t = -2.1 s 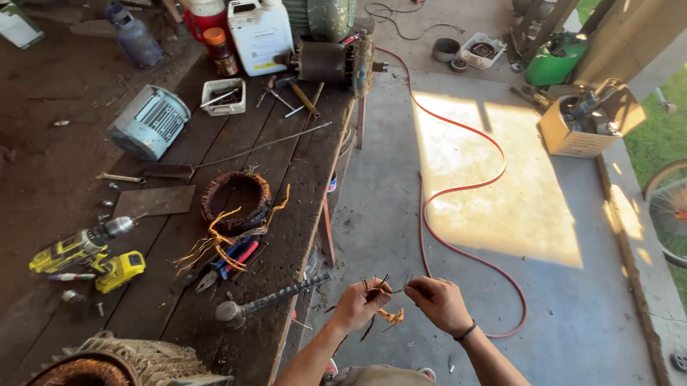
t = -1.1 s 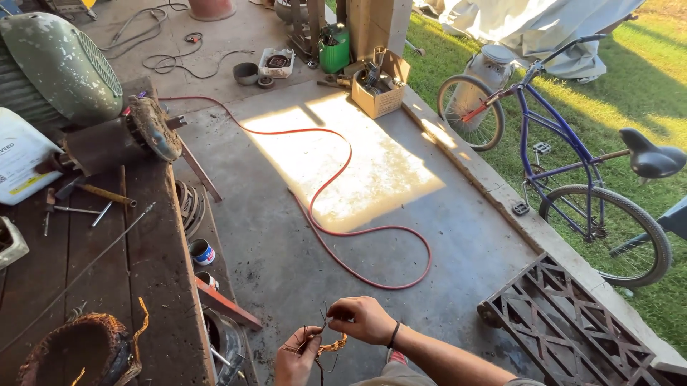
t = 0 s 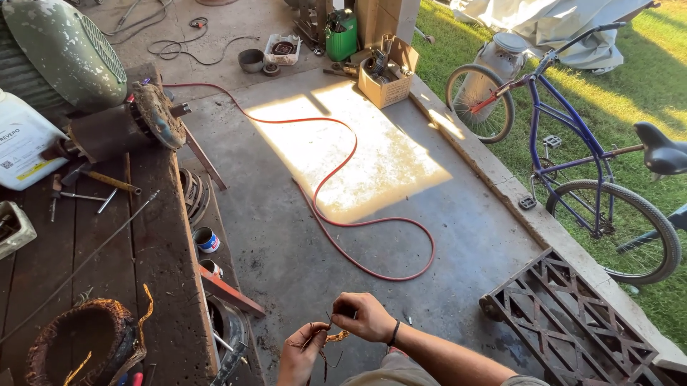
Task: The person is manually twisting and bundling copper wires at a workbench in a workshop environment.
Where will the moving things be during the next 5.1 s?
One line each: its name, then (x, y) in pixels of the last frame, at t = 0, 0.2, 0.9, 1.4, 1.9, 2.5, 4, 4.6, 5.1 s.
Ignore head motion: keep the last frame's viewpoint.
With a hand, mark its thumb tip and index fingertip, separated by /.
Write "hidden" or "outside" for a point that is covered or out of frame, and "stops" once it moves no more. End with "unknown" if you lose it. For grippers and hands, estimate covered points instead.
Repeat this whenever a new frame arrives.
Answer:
bundle of twisted copper wires: (326, 337) (327, 338) (321, 335) (318, 330) (323, 337) (315, 345) (314, 346) (322, 348) (308, 352)
left hand: (325, 330)/(330, 328) (324, 331)/(329, 330) (321, 308)/(327, 293) (326, 306)/(329, 303) (325, 314)/(327, 317) (315, 319)/(320, 320) (317, 318)/(322, 319) (331, 330)/(329, 326) (309, 324)/(315, 334)
right hand: (334, 317)/(337, 317) (334, 318)/(337, 318) (325, 288)/(327, 289) (328, 302)/(333, 305) (328, 306)/(333, 310) (334, 311)/(334, 289) (345, 280)/(345, 281) (337, 331)/(343, 333) (344, 270)/(345, 281)

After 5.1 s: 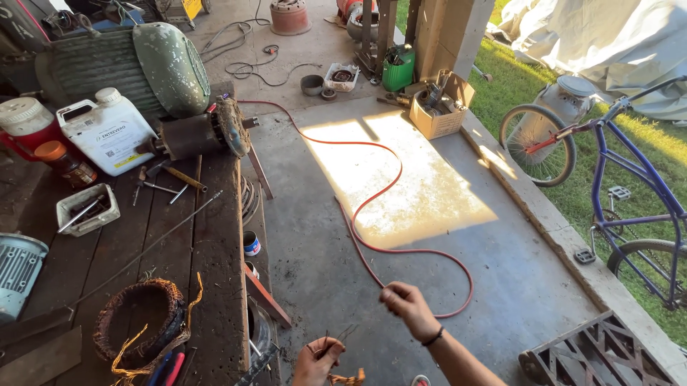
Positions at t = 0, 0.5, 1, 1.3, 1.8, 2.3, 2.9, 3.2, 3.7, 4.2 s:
bundle of twisted copper wires: (335, 368) (340, 364) (330, 366) (343, 363) (343, 375) (358, 356) (358, 339) (360, 330) (365, 332) (401, 332)
left hand: (339, 340)/(344, 351) (355, 338)/(346, 357) (343, 345)/(340, 358) (351, 346)/(352, 347) (348, 353)/(352, 357) (376, 342)/(378, 351) (380, 335)/(380, 342) (368, 319)/(369, 330) (367, 308)/(374, 312) (399, 310)/(402, 305)
right hand: (382, 291)/(380, 302) (348, 340)/(345, 330) (346, 345)/(347, 354) (356, 337)/(359, 342) (413, 278)/(409, 286) (367, 337)/(372, 343) (374, 328)/(384, 331) (390, 297)/(397, 306) (387, 346)/(388, 349) (420, 346)/(428, 350)

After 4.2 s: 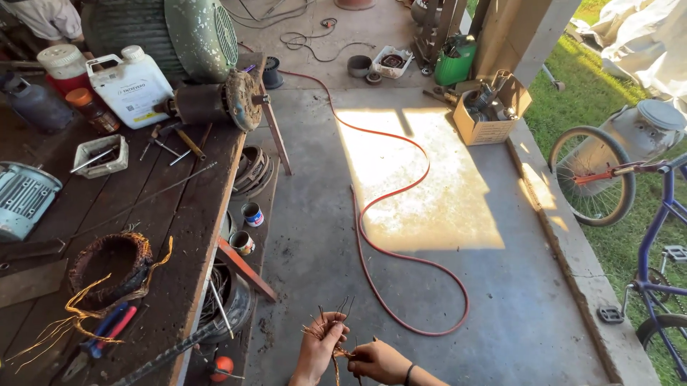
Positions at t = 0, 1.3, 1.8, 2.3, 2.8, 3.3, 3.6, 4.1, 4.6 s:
bundle of twisted copper wires: (335, 346) (270, 304) (265, 318) (282, 305) (292, 308) (315, 258) (330, 227) (330, 239) (331, 215)
left hand: (339, 324)/(345, 319) (275, 289)/(282, 302) (267, 302)/(274, 309) (279, 292)/(292, 305) (283, 293)/(293, 300) (318, 252)/(313, 247) (336, 223)/(335, 226) (339, 238)/(338, 241) (335, 217)/(336, 212)
right hand: (349, 366)/(356, 372) (367, 229)/(368, 237) (391, 130)/(379, 145) (416, 218)/(418, 222) (414, 233)/(413, 239) (394, 225)/(392, 231) (356, 215)/(354, 215) (348, 229)/(348, 230) (355, 189)/(353, 195)

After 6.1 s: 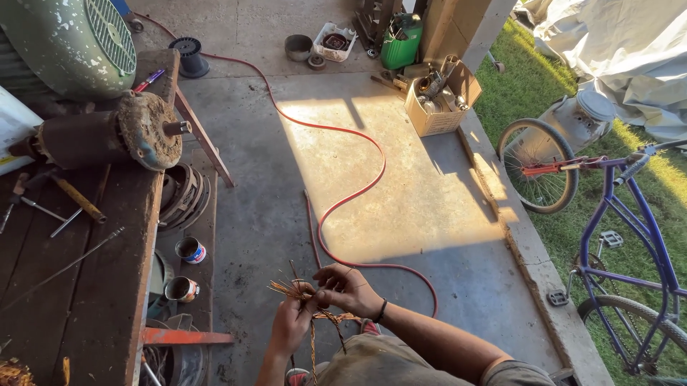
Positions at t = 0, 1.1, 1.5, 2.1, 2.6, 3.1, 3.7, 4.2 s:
bundle of twisted copper wires: (317, 308) (287, 324) (281, 337) (293, 332) (246, 344) (231, 343) (258, 332) (269, 320)
left hand: (319, 297)/(316, 296) (286, 310)/(286, 311) (288, 326)/(288, 328) (300, 323)/(301, 325) (240, 326)/(250, 324) (222, 335)/(227, 329) (258, 320)/(258, 317) (272, 316)/(272, 313)
right hand: (316, 295)/(316, 280) (342, 240)/(347, 250) (305, 307)/(295, 289) (301, 309)/(300, 311) (359, 212)/(355, 197) (344, 219)/(340, 196) (302, 271)/(291, 262) (302, 280)/(303, 280)

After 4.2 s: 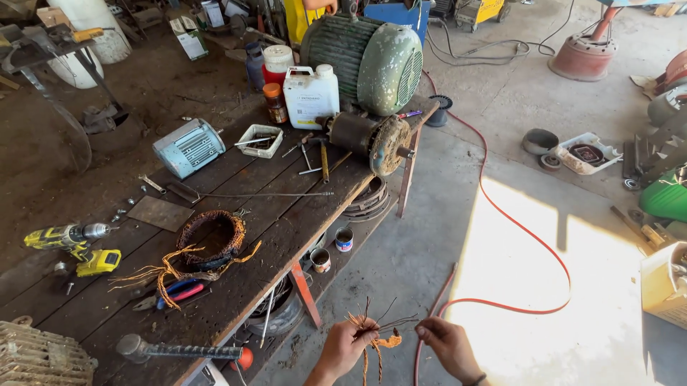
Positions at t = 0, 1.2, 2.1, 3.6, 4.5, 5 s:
bundle of twisted copper wires: (371, 335) (360, 337) (355, 345) (328, 315) (371, 262) (395, 269)
left hand: (377, 332)/(378, 331) (364, 331)/(366, 333) (363, 331)/(365, 336) (330, 315)/(334, 314) (370, 258)/(373, 262) (389, 271)/(391, 273)
right hand: (416, 330)/(417, 331) (414, 315)/(413, 326) (450, 302)/(442, 305) (355, 312)/(355, 310) (434, 240)/(434, 243) (416, 261)/(415, 262)

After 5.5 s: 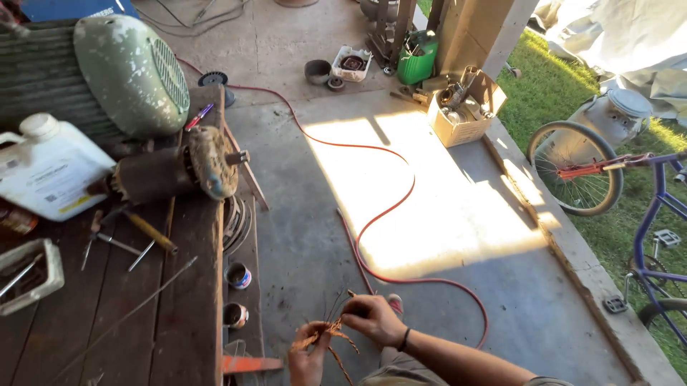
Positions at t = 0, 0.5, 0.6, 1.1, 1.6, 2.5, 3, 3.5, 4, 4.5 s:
bundle of twisted copper wires: (328, 331) (321, 344) (313, 346) (307, 379) (324, 385) (327, 385) outside outside outside outside
left hand: (328, 329)/(328, 326) (316, 336)/(324, 336) (309, 336)/(314, 327) (304, 363)/(306, 358) (321, 378)/(317, 376) (322, 375)/(320, 373) outside/(320, 384) outside outside (308, 380)/(316, 381)
right hand: (341, 318)/(342, 319) (346, 317)/(345, 322) (349, 307)/(348, 314) (340, 294)/(340, 292) (320, 366)/(326, 364) (319, 379)/(323, 366) outside/(327, 381) outside/(329, 385) outside/(341, 380) outside

